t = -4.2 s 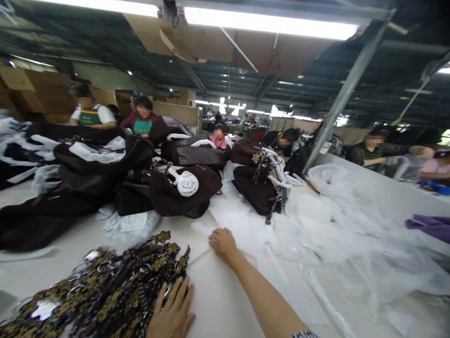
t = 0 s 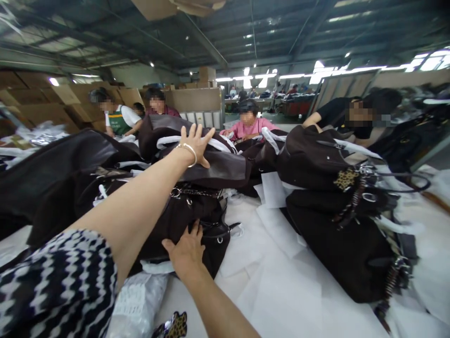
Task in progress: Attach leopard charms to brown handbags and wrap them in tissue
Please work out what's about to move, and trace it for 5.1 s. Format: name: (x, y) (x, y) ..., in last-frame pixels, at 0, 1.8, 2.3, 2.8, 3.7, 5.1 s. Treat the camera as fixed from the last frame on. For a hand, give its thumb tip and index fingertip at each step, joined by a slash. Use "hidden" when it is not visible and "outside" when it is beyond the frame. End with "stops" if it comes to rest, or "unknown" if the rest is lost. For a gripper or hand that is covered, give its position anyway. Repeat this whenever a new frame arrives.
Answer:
brown handbag with white-wrapped coiled strap: (155, 221) hidden (88, 295) (128, 273) (122, 281) outside
brown handbag with leopard charm: (214, 164) (170, 175) (172, 178) (178, 201) (174, 199) hidden
left hand: (210, 165)/(210, 129) (129, 173)/(123, 152) (129, 180)/(124, 148) (51, 289)/(45, 277) (43, 288)/(47, 288) (175, 293)/(205, 288)

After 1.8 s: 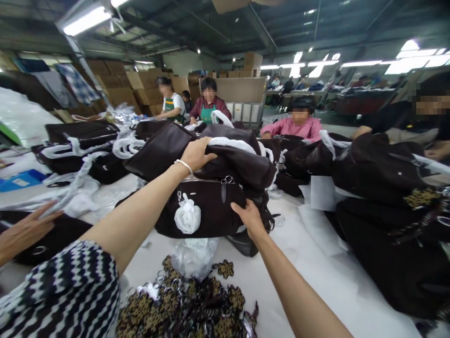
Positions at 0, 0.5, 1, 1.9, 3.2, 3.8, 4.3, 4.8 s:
brown handbag with white-wrapped coiled strap: hidden (200, 224) (204, 223) (205, 226) (187, 313) stops
brown handbag with leopard charm: (239, 161) (244, 164) (246, 183) (237, 181) hidden hidden outside hidden
left hand: (214, 155)/(212, 140) (218, 160)/(220, 137) (165, 218)/(157, 211) (162, 216)/(160, 217) (259, 238)/(272, 244) (298, 200)/(328, 206) unknown

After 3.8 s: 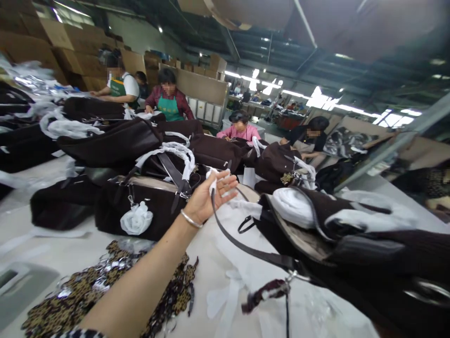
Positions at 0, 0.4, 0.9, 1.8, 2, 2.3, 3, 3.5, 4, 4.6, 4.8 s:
brown handbag with leopard charm: (366, 255) (249, 295) outside hidden hidden hidden hidden outside hidden outside outside
left hand: (214, 171)/(227, 173) (235, 153)/(254, 174) unknown

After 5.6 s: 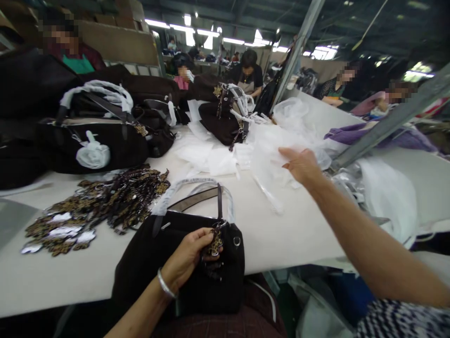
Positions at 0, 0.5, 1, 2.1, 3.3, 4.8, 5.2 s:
white tissue sheet: (271, 164) (204, 329) (202, 286) (199, 276) (192, 281) (194, 280) (195, 274)
left hand: (216, 236)/(217, 240) (219, 215)/(213, 217) (216, 249)/(212, 237) (198, 237)/(197, 236) (209, 243)/(205, 245) (206, 245)/(209, 233) (204, 238)/(202, 237)
right hand: (279, 150)/(279, 149) (212, 277)/(212, 278) (220, 239)/(215, 241) (213, 238)/(212, 233) (207, 251)/(207, 250) (207, 244)/(205, 247) (206, 233)/(206, 233)

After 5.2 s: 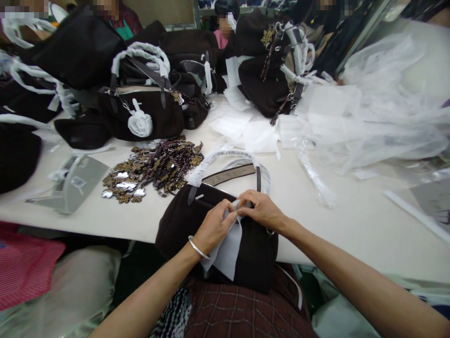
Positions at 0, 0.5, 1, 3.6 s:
white tissue sheet: (226, 244) (228, 238) (235, 233) hidden
right hand: (240, 210)/(240, 210) (243, 212)/(241, 203) (244, 215)/(240, 207) outside

